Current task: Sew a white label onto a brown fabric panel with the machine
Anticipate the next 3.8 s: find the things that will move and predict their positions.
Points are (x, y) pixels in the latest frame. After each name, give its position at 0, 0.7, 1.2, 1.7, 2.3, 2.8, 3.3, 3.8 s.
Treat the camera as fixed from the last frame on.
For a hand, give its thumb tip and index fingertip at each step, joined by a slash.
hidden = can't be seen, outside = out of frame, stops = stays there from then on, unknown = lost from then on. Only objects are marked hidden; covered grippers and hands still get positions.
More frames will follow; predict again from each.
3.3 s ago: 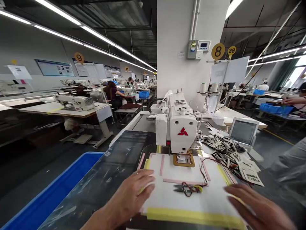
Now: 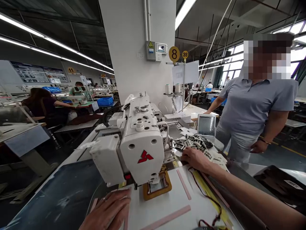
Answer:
right hand: (183, 156)/(184, 158) (188, 168)/(185, 167) outside/(167, 215) outside/(166, 199) outside/(166, 195) outside/(162, 192) outside/(163, 190) outside/(167, 199)

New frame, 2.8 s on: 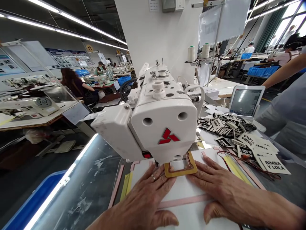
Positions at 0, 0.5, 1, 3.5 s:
left hand: (173, 225)/(175, 176) (180, 220)/(178, 171) (181, 216)/(178, 172) unknown
right hand: (206, 221)/(185, 173) (202, 226)/(185, 171) (195, 229)/(190, 180) (191, 209)/(182, 169)

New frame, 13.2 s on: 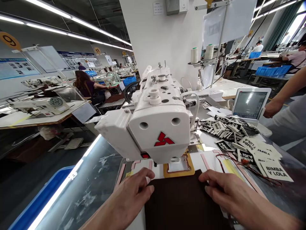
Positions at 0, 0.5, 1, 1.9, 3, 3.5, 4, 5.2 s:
brown fabric panel: (181, 208) (182, 202) (183, 193) (180, 192) (179, 181) (179, 178) (176, 177) (177, 176)
left hand: (151, 184)/(152, 180) (152, 172)/(151, 173) (151, 160)/(145, 174) (158, 198)/(163, 172) (152, 229)/(157, 200) outside/(154, 197) (151, 223)/(154, 197) (153, 223)/(155, 197)
right hand: (206, 189)/(201, 184) (205, 178)/(199, 174) (198, 156)/(193, 155) (201, 176)/(193, 162) (216, 207)/(204, 195) unknown

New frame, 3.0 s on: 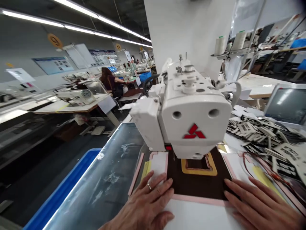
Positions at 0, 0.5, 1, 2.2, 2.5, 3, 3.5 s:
left hand: (169, 214)/(174, 189) (169, 216)/(171, 186) (168, 208)/(171, 185) stops

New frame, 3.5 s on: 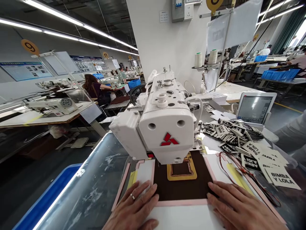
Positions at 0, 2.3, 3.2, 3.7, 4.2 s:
left hand: (155, 220)/(158, 195) (154, 189)/(154, 168) (157, 194)/(159, 171) stops
right hand: (221, 212)/(208, 197) (216, 198)/(207, 180) (213, 203)/(206, 185) stops

